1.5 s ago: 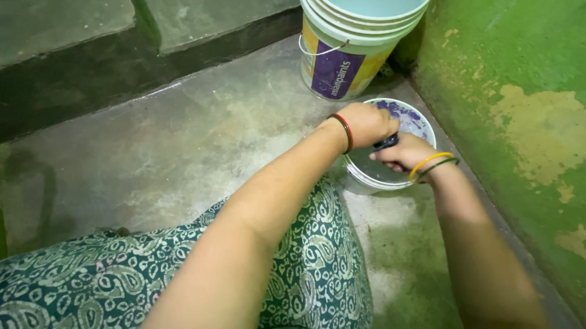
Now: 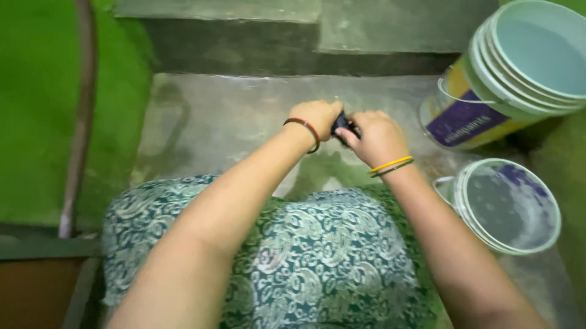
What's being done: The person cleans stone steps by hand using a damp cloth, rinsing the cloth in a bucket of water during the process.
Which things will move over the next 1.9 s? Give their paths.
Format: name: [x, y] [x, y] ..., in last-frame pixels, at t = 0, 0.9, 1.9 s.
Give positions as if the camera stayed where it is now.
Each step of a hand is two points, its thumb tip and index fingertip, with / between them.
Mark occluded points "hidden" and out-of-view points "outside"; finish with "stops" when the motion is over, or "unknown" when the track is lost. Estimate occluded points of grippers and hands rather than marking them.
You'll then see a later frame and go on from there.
dark damp cloth: [343, 125] [253, 105] [269, 120]
left hand: [329, 130]/[334, 114] [257, 114]/[244, 93] [226, 88]/[222, 86]
right hand: [342, 132]/[351, 119] [262, 105]/[270, 99] [291, 112]/[296, 111]

